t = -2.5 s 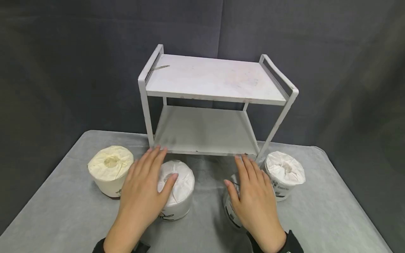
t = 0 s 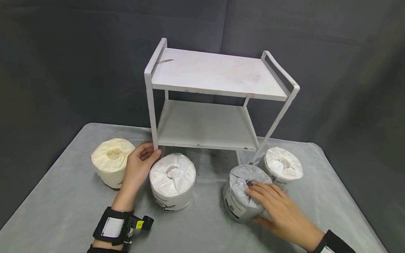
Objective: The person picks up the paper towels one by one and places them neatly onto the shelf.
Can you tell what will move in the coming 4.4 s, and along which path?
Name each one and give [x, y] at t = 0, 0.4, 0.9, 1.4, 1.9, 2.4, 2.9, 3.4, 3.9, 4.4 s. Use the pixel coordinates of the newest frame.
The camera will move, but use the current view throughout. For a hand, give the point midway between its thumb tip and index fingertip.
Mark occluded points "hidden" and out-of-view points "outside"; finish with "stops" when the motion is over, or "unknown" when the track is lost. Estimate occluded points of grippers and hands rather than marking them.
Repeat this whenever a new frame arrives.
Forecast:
gray-wrapped paper roll: [246, 193] [246, 194] [249, 191] [246, 188] [243, 178] [239, 172] [230, 160] [226, 149] [220, 139] [213, 135]
right hand: [248, 200] [247, 201] [253, 196] [249, 195] [248, 187] [245, 183] [237, 173] [229, 163] [222, 153] [214, 146]

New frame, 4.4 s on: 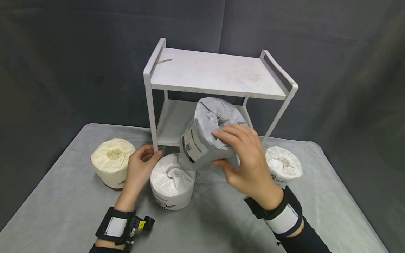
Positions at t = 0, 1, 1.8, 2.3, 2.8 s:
gray-wrapped paper roll: [212, 134] [210, 124] [206, 122] [204, 120] [198, 120]
right hand: [214, 146] [211, 132] [207, 127] [202, 122] [196, 120]

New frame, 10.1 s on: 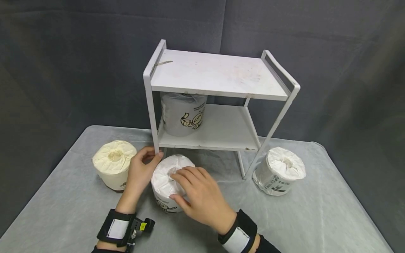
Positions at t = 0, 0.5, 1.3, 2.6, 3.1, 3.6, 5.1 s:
white-wrapped paper roll with cartoon print: [173, 183] [173, 183] [174, 183] [175, 183] [178, 183] [180, 182] [197, 170]
right hand: [174, 182] [173, 186] [173, 190] [176, 192] [178, 192] [180, 193] [195, 188]

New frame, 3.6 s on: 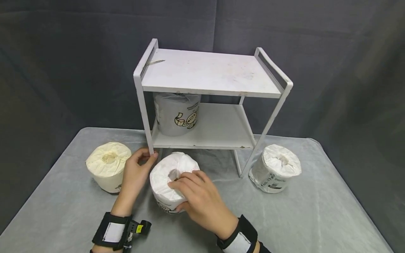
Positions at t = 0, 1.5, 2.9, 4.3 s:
white-wrapped paper roll with cartoon print: [175, 183] [190, 171] [225, 147] [237, 138]
right hand: [176, 193] [189, 188] [220, 164] [230, 149]

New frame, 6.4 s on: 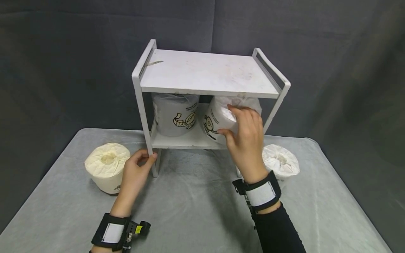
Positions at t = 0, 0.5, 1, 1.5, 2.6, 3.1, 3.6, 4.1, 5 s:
right hand: [223, 119] [220, 118] [217, 115] [217, 115] [224, 123] [231, 135] [244, 138] [261, 136] [265, 140]

